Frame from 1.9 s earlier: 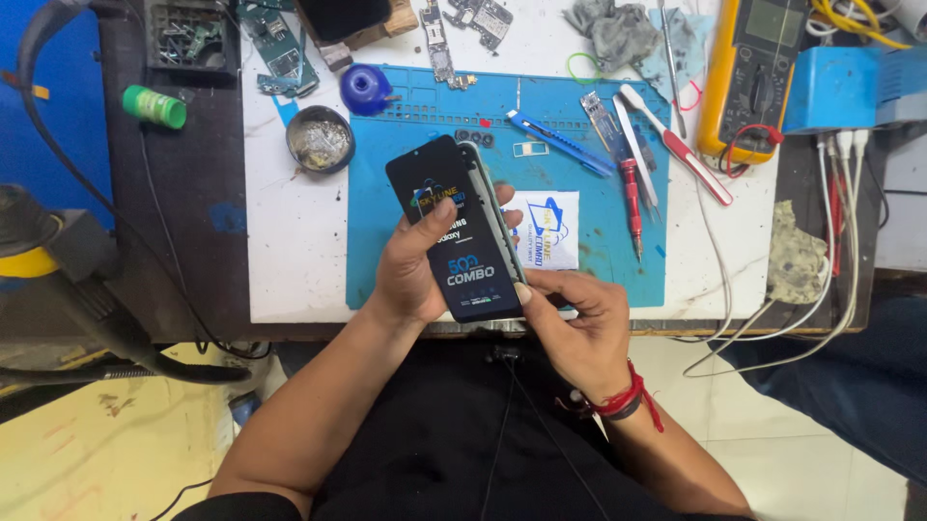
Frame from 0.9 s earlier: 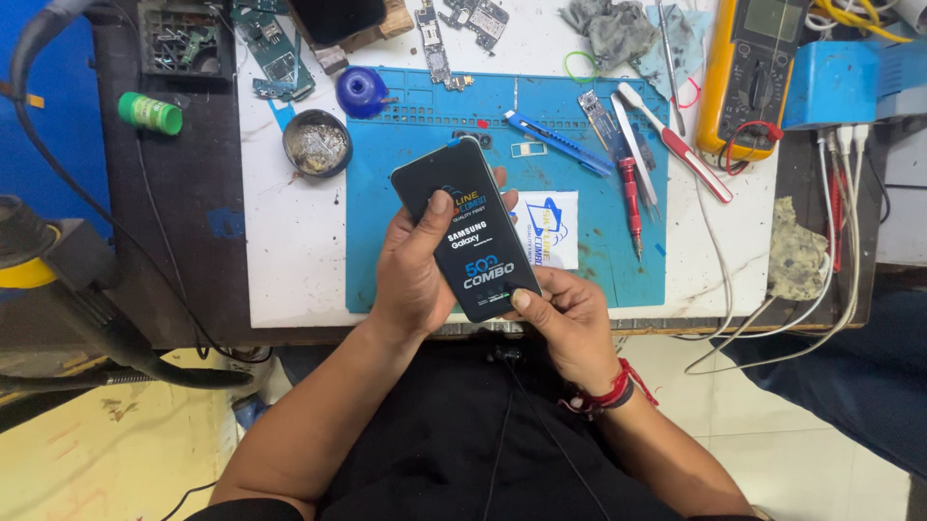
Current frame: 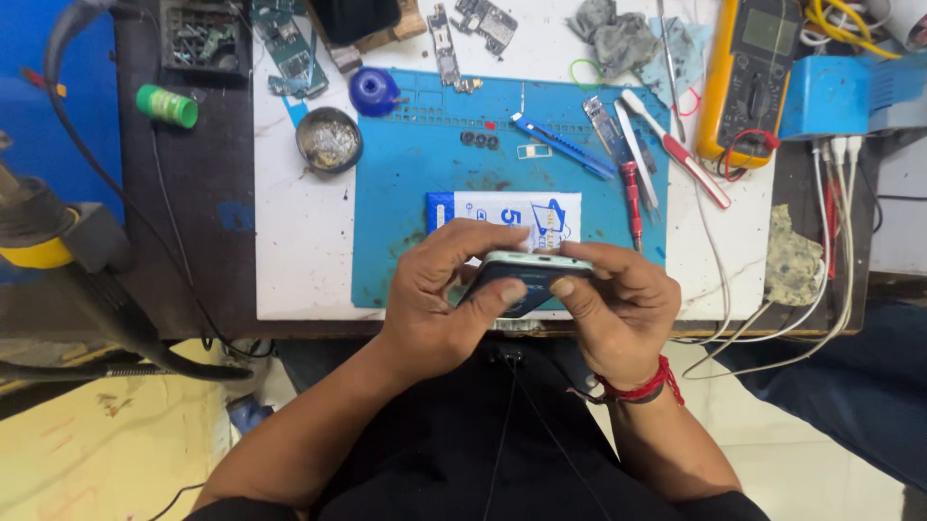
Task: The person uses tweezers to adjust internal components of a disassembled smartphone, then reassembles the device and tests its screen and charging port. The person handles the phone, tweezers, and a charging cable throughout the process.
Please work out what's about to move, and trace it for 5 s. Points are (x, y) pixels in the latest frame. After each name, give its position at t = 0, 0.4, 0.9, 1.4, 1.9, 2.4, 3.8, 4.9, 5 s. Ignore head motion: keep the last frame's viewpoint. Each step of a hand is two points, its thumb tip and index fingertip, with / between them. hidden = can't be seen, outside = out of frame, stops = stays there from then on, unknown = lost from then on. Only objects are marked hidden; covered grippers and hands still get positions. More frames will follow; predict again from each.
smartphone with black screen: (521, 282) (514, 288) (456, 282) (470, 282) (494, 312) (452, 303) (466, 296) (480, 312) (500, 295)
mint green phone back cover: (533, 262) (523, 267) (459, 279) (474, 279) (507, 312) (472, 288) (478, 282) (490, 297) (510, 282)
green rubber band: (585, 72) (585, 72) (575, 65) (576, 138) (580, 266) (504, 289) (535, 288) (581, 102) (572, 94)
left hand: (512, 291)/(515, 249) (507, 301)/(510, 249) (447, 245)/(462, 234) (449, 244)/(467, 225) (483, 273)/(509, 253) (464, 294)/(478, 277) (484, 277)/(496, 265) (490, 307)/(493, 304) (499, 311)/(511, 285)
right hand: (559, 279)/(569, 247) (551, 295)/(554, 261) (581, 68)/(587, 47) (518, 212)/(502, 191) (571, 236)/(565, 196) (525, 322)/(516, 313) (586, 291)/(540, 247) (569, 119)/(571, 117) (565, 102)/(572, 98)

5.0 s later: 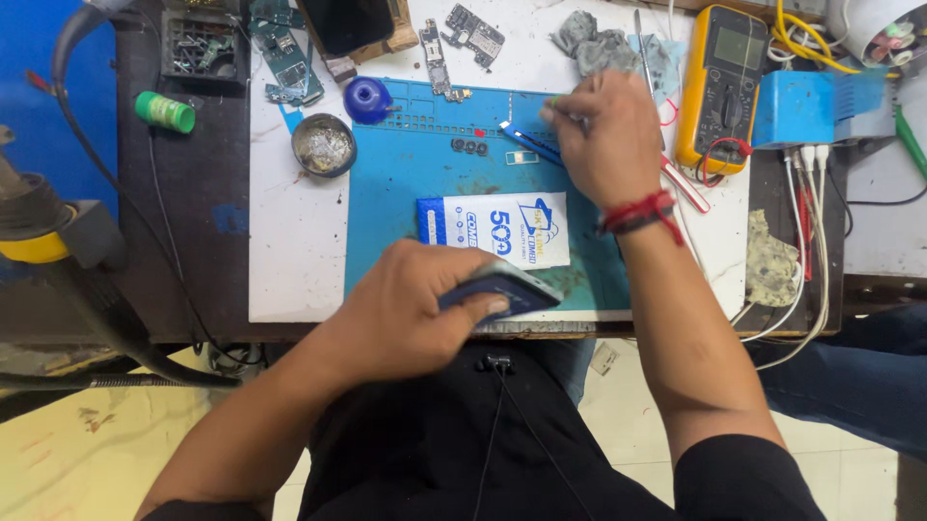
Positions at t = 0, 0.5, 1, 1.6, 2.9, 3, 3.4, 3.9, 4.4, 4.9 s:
smartphone with black screen: (492, 294) (506, 303) (488, 285) (484, 294) (513, 363) (514, 362) (510, 362) (514, 365) (516, 355) (510, 353)
mint green phone back cover: (501, 281) (506, 303) (488, 285) (484, 294) (516, 381) (517, 380) (508, 382) (511, 382) (512, 372) (497, 376)
green rubber band: (556, 104) (559, 82) (534, 76) stops
left hand: (492, 308)/(503, 284) (533, 374)/(554, 352) (517, 354)/(534, 332) (503, 308)/(532, 261) (466, 379)/(538, 311) (478, 375)/(535, 316) (491, 389)/(525, 335) (480, 396)/(509, 347) (480, 387)/(486, 359) (499, 401)/(474, 368)
right hand: (550, 114)/(557, 110) (555, 96)/(567, 86) (522, 244)/(497, 230) (516, 316)/(549, 273) (540, 363)/(581, 347) (545, 359)/(576, 344) (516, 387)/(550, 364) (516, 389)/(555, 369) (520, 375)/(548, 357) (511, 379)/(507, 363)

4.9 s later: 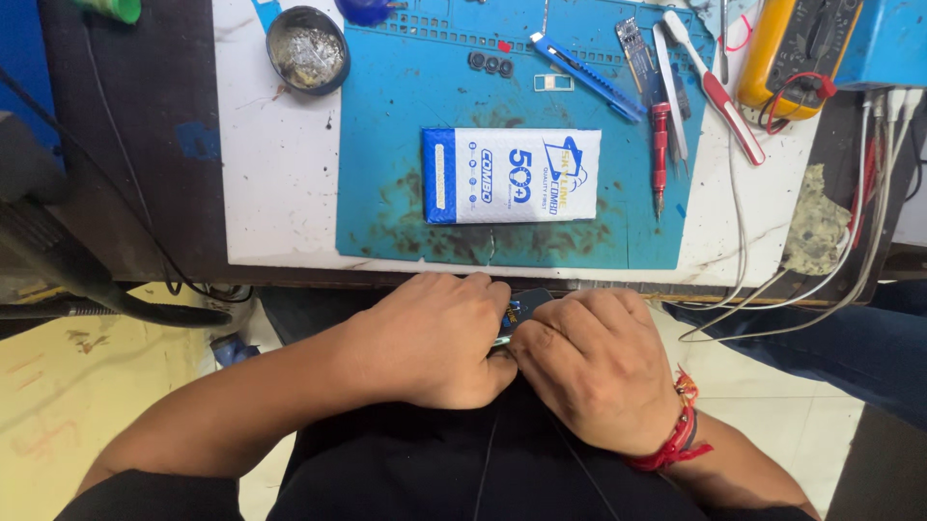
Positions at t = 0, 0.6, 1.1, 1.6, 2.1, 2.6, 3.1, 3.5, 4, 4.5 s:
smartphone with black screen: (521, 314) (518, 303) (531, 295) (546, 327) (519, 297) (478, 283) (467, 290) (499, 328) (503, 205) (477, 182)
mint green phone back cover: (504, 339) (514, 312) (528, 298) (554, 335) (515, 301) (478, 283) (467, 290) (485, 380) (529, 204) (509, 181)
left hand: (504, 364)/(478, 322) (510, 353)/(501, 316) (470, 284)/(583, 272) (502, 353)/(580, 299) (449, 278)/(553, 270) (394, 231)/(489, 229) (366, 233)/(483, 257) (369, 286)/(496, 250) (534, 209)/(524, 147) (521, 197)/(474, 117)
right hand: (520, 347)/(519, 331) (524, 335)/(529, 316) (561, 299)/(626, 261) (573, 334)/(622, 312) (546, 297)/(589, 273) (511, 283)/(547, 257) (500, 306)/(539, 288) (537, 366)/(525, 339) (559, 256)/(593, 208) (527, 291)/(530, 247)

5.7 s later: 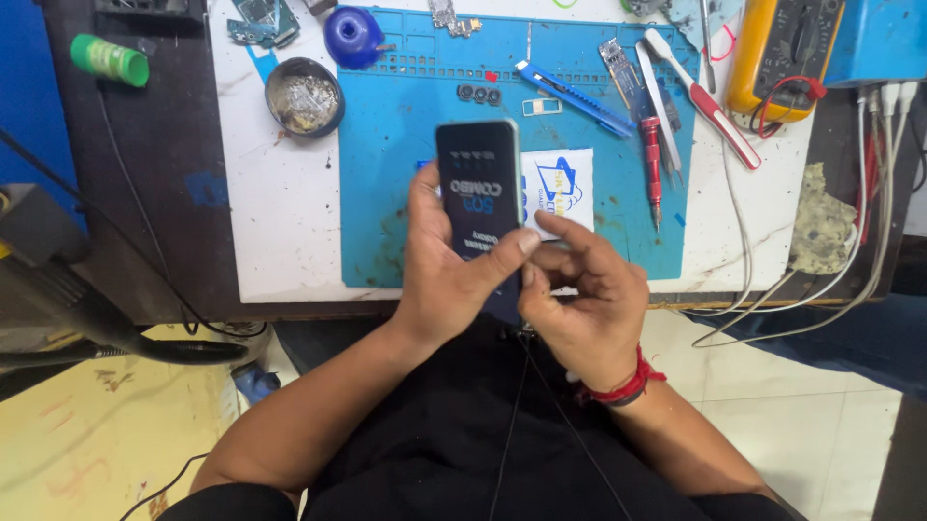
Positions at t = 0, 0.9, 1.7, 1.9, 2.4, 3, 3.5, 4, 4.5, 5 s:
smartphone with black screen: (482, 217) (510, 236) (534, 245) (520, 239) (471, 210) (511, 213) (514, 214) (517, 222) stops
mint green phone back cover: (517, 210) (550, 247) (553, 211) (551, 254) (472, 213) (509, 213) (516, 208) (529, 204) (528, 195) (523, 179)
black triple camera lens piece: (479, 94) (479, 94) (479, 94) (479, 94) (479, 94) (479, 94) (479, 94) (491, 94) (537, 70) (597, 217)
left hand: (525, 234)/(473, 155) (555, 287)/(490, 170) (555, 311)/(503, 185) (550, 299)/(503, 176) (504, 264)/(462, 148) (492, 280)/(483, 191) (505, 256)/(503, 186) (509, 247)/(497, 194) (505, 232)/(489, 179) (486, 185)/(476, 151)
right hand: (530, 272)/(545, 211) (561, 191)/(573, 135) (602, 214)/(569, 172) (581, 170)/(559, 133) (515, 317)/(504, 229) (564, 256)/(549, 188) (559, 247)/(562, 170) (506, 113)/(514, 80) (557, 78)/(557, 56) (603, 222)/(607, 204)

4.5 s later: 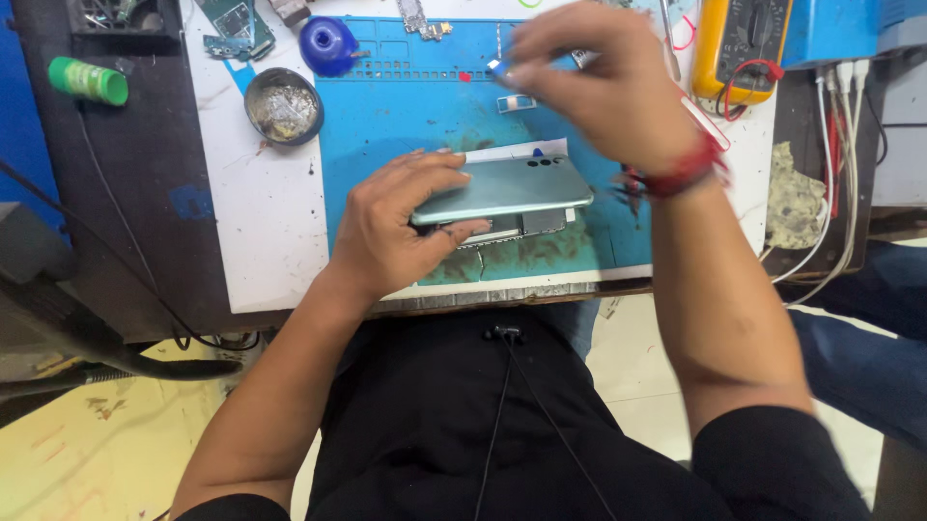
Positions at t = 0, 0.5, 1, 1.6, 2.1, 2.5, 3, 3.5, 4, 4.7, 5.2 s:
mint green phone back cover: (501, 190) (496, 175) (496, 167) (499, 164) stops
black triple camera lens piece: (497, 68) (569, 208) (542, 183) (538, 180) (529, 179) (529, 178) (535, 178) (535, 182) (532, 179) (537, 178) (537, 172)
left hand: (482, 227)/(463, 177) (461, 183)/(449, 152) stops
right hand: (518, 76)/(516, 56) (576, 213)/(579, 196) (550, 199)/(548, 189) (559, 190)/(551, 181) (531, 195)/(534, 183) (535, 215)/(528, 172) (546, 207)/(548, 182) (549, 186)/(554, 170) (522, 209)/(529, 174) (518, 244)/(536, 199) (511, 255)/(545, 188)

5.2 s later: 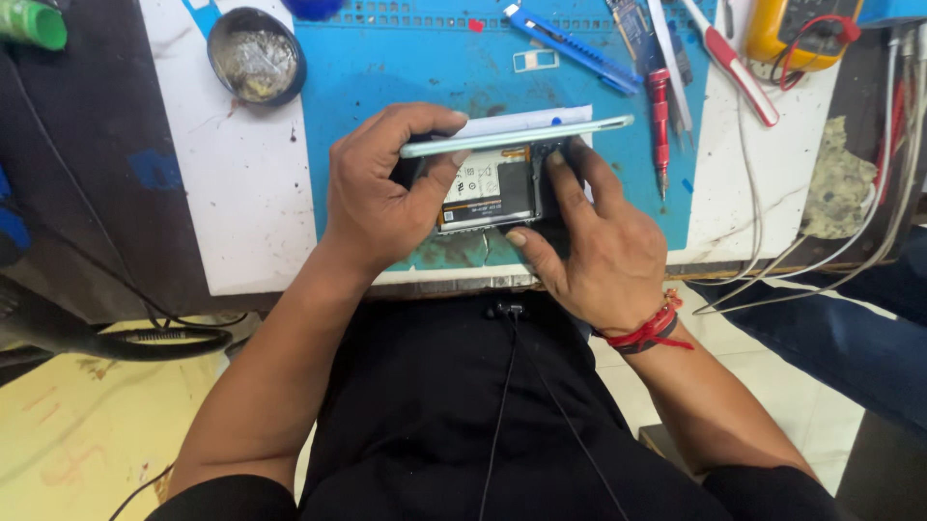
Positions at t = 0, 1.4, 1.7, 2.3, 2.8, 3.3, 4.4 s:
smartphone with black screen: (497, 187) (530, 215) (539, 217) (549, 248) (492, 188) (500, 219) (539, 247)
mint green phone back cover: (516, 136) (530, 200) (539, 208) (549, 234) (480, 136) (500, 192) (549, 197)
left hand: (460, 155)/(453, 127) (488, 231)/(505, 183) (485, 224)/(509, 193) (519, 238)/(548, 210) (428, 175)/(424, 144) (442, 221)/(451, 189) (504, 248)/(505, 170)
right hand: (518, 241)/(561, 167) (568, 211)/(563, 185) (571, 213)/(583, 187) (578, 238)/(573, 207) (534, 220)/(548, 165) (550, 218)/(559, 180) (574, 233)/(593, 178)

